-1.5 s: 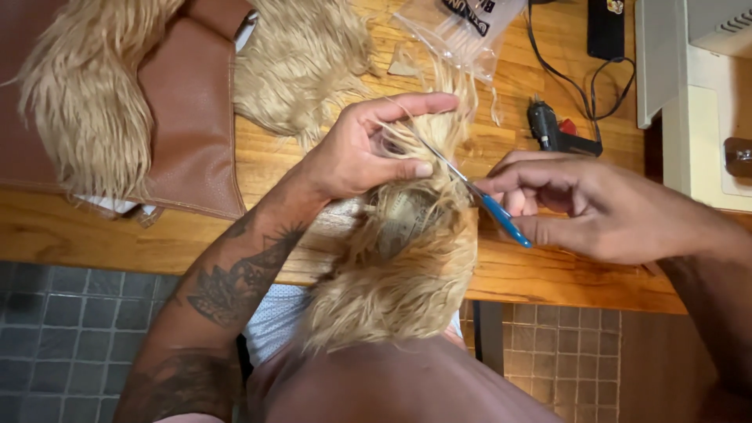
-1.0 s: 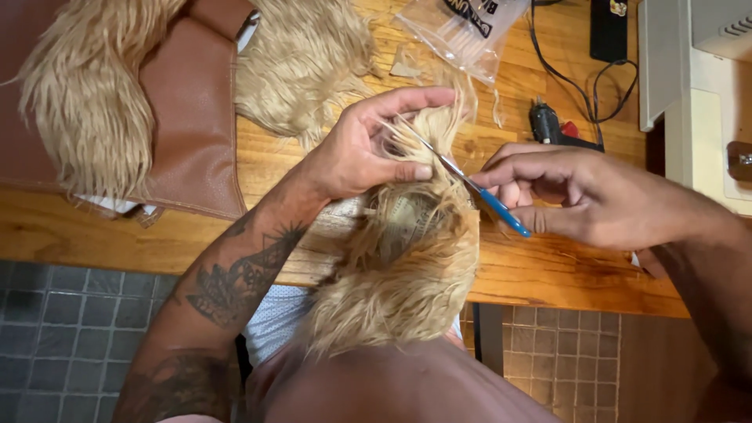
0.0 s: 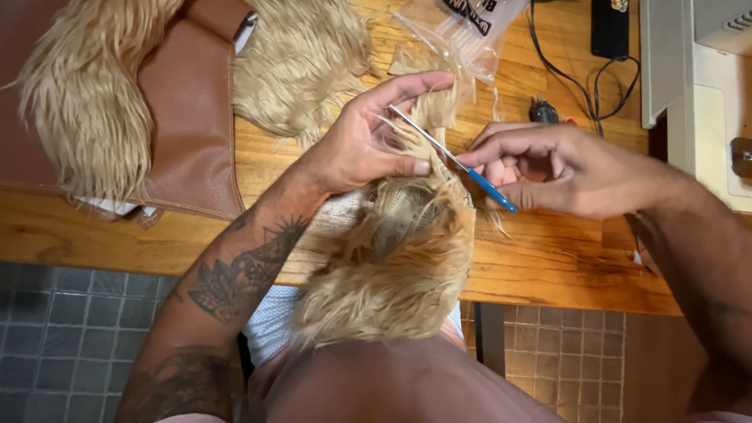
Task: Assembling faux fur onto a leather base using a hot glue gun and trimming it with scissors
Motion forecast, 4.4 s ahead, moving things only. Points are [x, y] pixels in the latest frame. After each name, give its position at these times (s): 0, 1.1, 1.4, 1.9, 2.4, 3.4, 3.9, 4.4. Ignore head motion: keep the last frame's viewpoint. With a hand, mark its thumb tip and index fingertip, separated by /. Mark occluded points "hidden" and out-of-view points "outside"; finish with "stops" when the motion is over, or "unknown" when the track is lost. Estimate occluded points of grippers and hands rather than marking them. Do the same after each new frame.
blue-handled scissors: [462, 167] [499, 175] [545, 216] stops
fur-covered newspaper form: [399, 241] [390, 245] [388, 241] [423, 218] [440, 179] [485, 166] [492, 178] [495, 171]
small faux fur tuft: [437, 106] [432, 83] [427, 75] [409, 29] hidden hidden hidden hidden
left hand: [430, 173]/[444, 84] [415, 183]/[423, 58] [417, 171]/[419, 51] [416, 66]/[397, 4] [473, 144]/[458, 64] [395, 72]/[405, 37] [441, 176]/[422, 152] [434, 183]/[422, 166]
right hand: [503, 194]/[466, 170] [513, 211]/[508, 184] [451, 218]/[457, 180] [485, 207]/[482, 181] [494, 196]/[501, 177] [418, 216]/[436, 252] [417, 206]/[425, 215] [416, 206]/[430, 198]

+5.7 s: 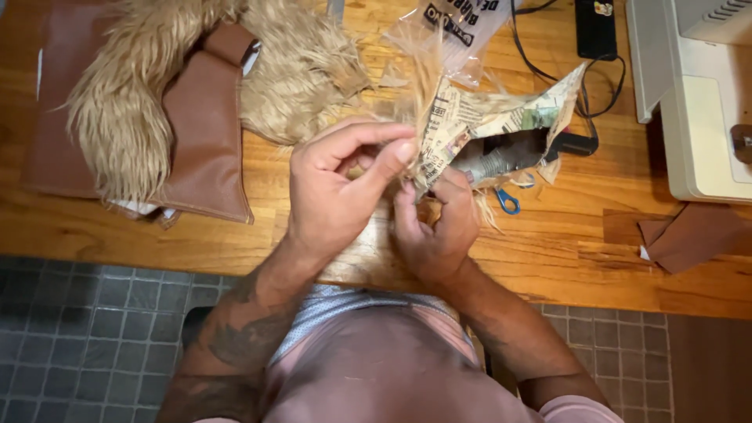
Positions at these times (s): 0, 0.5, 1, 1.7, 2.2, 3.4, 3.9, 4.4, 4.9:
blue-handled scissors: [505, 196] [505, 196] [505, 196] [505, 196] [500, 187] [477, 198] [464, 193] stops
fur-covered newspaper form: [470, 141] [393, 157] [391, 183] [395, 182] [391, 192] [397, 202] [402, 205] stops
left hand: [411, 148]/[411, 133] [417, 148]/[371, 2] [422, 142]/[428, 113] [406, 137]/[423, 104] [420, 143]/[422, 119] [419, 157]/[428, 137] [425, 167]/[430, 146] [430, 163]/[437, 144] [408, 133]/[431, 136]
right hand: [408, 185]/[429, 188] [444, 187]/[454, 172] [435, 175]/[462, 140] [502, 183]/[490, 164] [510, 207]/[511, 171] [495, 250]/[494, 180] [489, 248]/[468, 178] stops

